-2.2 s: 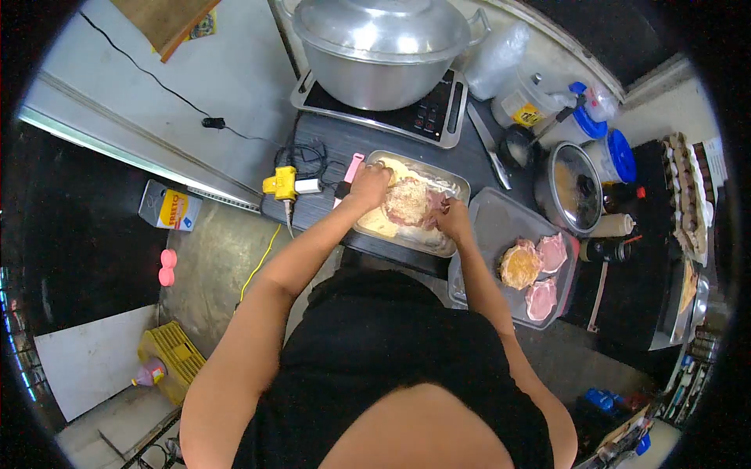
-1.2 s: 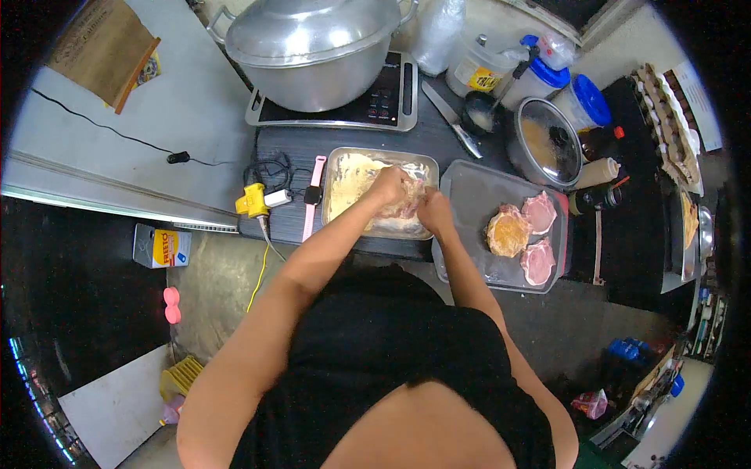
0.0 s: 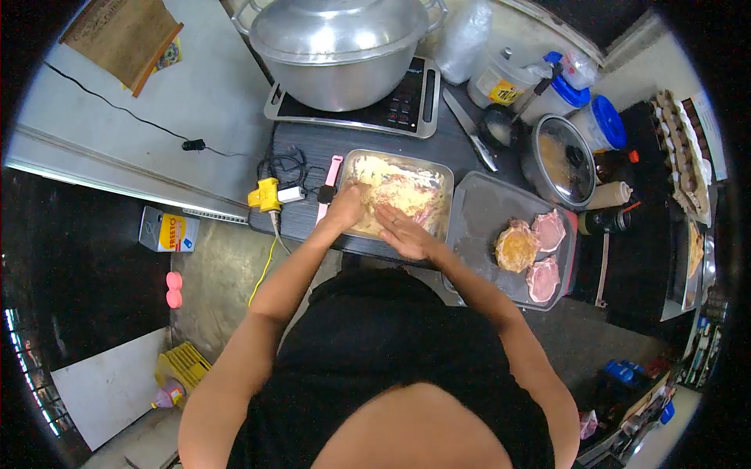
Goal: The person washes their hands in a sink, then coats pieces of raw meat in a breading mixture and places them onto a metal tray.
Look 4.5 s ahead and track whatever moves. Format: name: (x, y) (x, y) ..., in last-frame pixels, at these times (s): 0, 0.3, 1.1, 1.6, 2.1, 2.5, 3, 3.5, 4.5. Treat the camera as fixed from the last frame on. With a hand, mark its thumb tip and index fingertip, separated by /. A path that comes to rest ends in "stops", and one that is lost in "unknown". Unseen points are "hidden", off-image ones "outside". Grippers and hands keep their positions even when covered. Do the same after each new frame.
pork chop: (399, 196) (391, 200) (417, 205) (396, 199) (386, 212) (387, 208) (386, 194) (385, 204) (386, 203)
left hand: (359, 199)/(369, 186) (365, 206)/(369, 179) (410, 210)/(421, 205) (375, 197)/(381, 176) (370, 210)/(379, 201) (369, 205)/(374, 197) (367, 189)/(370, 170) (374, 219)/(375, 195) (364, 189)/(365, 179)
right hand: (380, 232)/(379, 208) (397, 217)/(400, 190) (417, 210)/(427, 189) (419, 198)/(415, 183) (401, 211)/(398, 204) (403, 212)/(396, 200) (402, 191)/(405, 173) (397, 214)/(388, 197) (406, 194)/(411, 188)

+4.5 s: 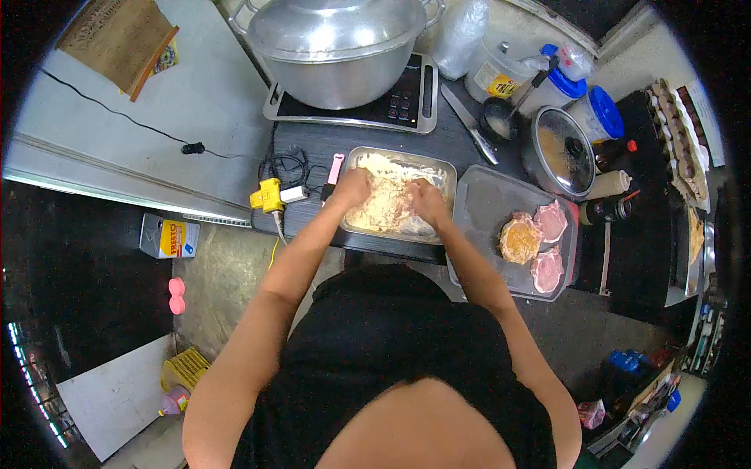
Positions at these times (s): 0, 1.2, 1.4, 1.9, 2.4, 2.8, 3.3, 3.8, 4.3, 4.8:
pork chop: (390, 199) (393, 175) (385, 191) (417, 177) (525, 243) stops
pork chop: (547, 270) (547, 270) (547, 270) (547, 270) (547, 270) (547, 270) (547, 272) (532, 218) (386, 194) (384, 180)
left hand: (367, 186)/(368, 176) (377, 174)/(385, 163) (364, 194)/(374, 186) (398, 186)/(404, 171) (518, 232)/(522, 226) (507, 224)/(513, 218) (448, 188)/(454, 178) (367, 165)/(370, 157) (353, 182)/(355, 173) (374, 190)/(379, 177)
right hand: (410, 190)/(414, 184) (407, 185)/(402, 174) (402, 206)/(394, 202) (438, 176)/(440, 164) (543, 233)/(544, 224) (555, 241)/(562, 231) (551, 267)/(560, 261) (541, 222)/(541, 211) (387, 219)/(382, 208) (404, 190)/(402, 175)

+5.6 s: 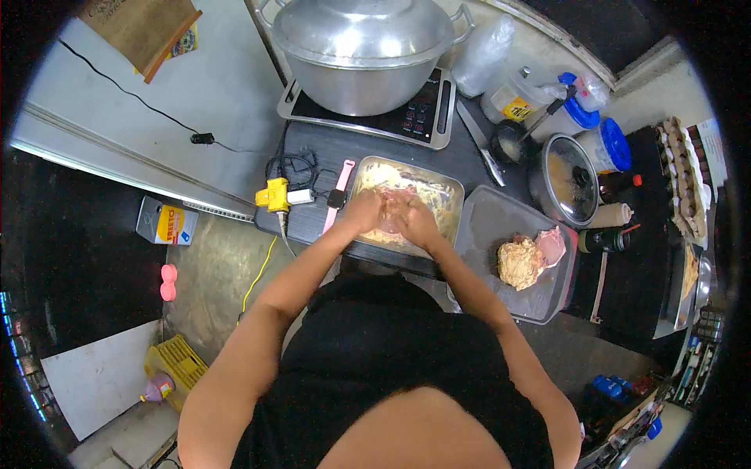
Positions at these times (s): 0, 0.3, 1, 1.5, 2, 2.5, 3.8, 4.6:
pork chop: (392, 211) (389, 210) (403, 209) (403, 209) (403, 209) (402, 215) (387, 226) (404, 214)
left hand: (379, 213)/(379, 205) (374, 189)/(368, 161) (357, 171)/(364, 159) (360, 172)/(364, 163) (360, 170)/(366, 161) (387, 207)/(391, 200) (377, 233)/(373, 225) (388, 202)/(393, 195)
right hand: (398, 215)/(394, 197) (398, 189)/(399, 176) (371, 221)/(367, 204) (373, 225)/(359, 207) (370, 222)/(364, 216) (418, 232)/(401, 218) (399, 233)/(392, 223) (419, 209)/(421, 195)

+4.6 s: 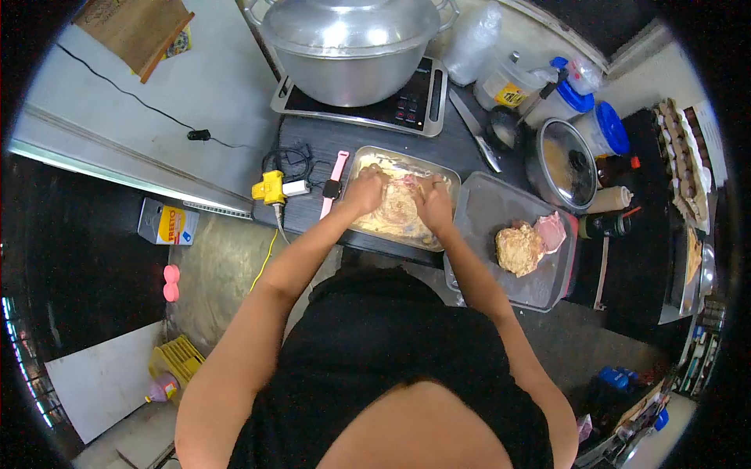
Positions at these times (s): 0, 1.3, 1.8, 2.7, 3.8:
pork chop: (399, 202) (405, 193) (503, 226) (519, 250) (519, 250)
pork chop: (549, 232) (549, 232) (549, 232) (549, 231) (459, 198)
left hand: (382, 190)/(387, 183) (395, 180)/(394, 171) (519, 214)/(517, 209) (425, 185)/(427, 180) (359, 173)/(349, 156)
right hand: (414, 196)/(415, 182) (432, 215)/(438, 187) (506, 241)/(515, 229) (552, 234)/(555, 242) (467, 194)/(474, 187)

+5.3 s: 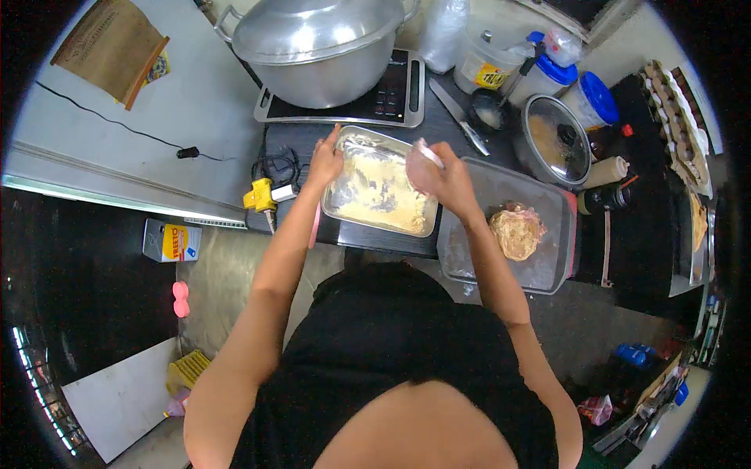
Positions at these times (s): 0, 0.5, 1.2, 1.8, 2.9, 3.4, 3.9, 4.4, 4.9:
pork chop: (422, 168) (381, 182) (381, 181) (382, 182) (385, 185) (382, 183) (382, 183) (382, 181) (377, 180)
left hand: (336, 152)/(337, 125) (341, 161)/(336, 140) (383, 223)/(385, 215) (377, 172)/(379, 165) (371, 195)/(376, 181) (369, 165)/(375, 159) (364, 168)/(372, 160) (364, 172)/(372, 161) (382, 206)/(394, 190)
right hand: (427, 165)/(430, 153) (395, 208)/(391, 194) (400, 220)/(398, 210) (394, 168)/(391, 160) (409, 209)/(402, 196) (395, 219)/(383, 207) (404, 227)/(388, 226) (407, 181)/(401, 173) (415, 185)/(412, 183)

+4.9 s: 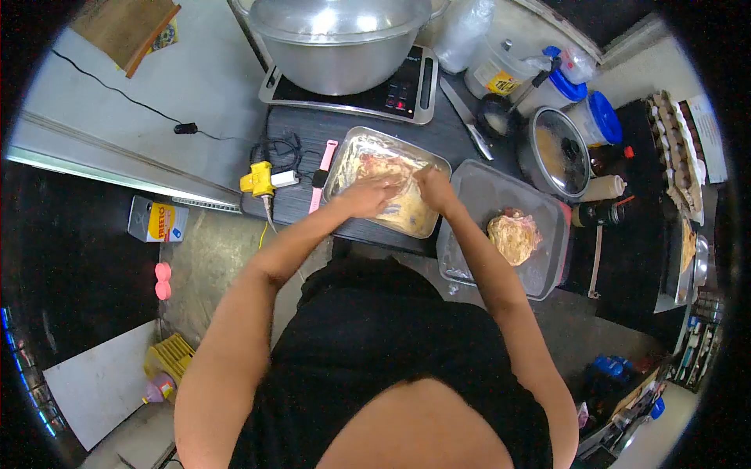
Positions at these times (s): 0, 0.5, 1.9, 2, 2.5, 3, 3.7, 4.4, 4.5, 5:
pork chop: (383, 174) (385, 179) (386, 178) (388, 178) (394, 177) (383, 154) (396, 147) (410, 140) stops
metal breading tray: (387, 182) (387, 182) (387, 182) (387, 182) (387, 182) (390, 186) (405, 186) (413, 188) (413, 188) (400, 190)
left hand: (386, 200)/(398, 185) (362, 172)/(371, 155) (368, 178)/(366, 159) (370, 170)/(364, 155) (388, 165)/(381, 149) (383, 142)/(379, 128) (399, 138)/(394, 122) (415, 119)/(410, 102) (414, 121)/(410, 103) (418, 127)/(414, 111)
right hand: (419, 182)/(417, 180) (408, 219)/(399, 212) (384, 197)/(382, 176) (404, 186)/(400, 168) (422, 207)/(419, 203) (432, 170)/(437, 154) (449, 190)/(454, 193) (456, 196)/(461, 198) (456, 197)/(461, 198) (444, 200)/(449, 206)

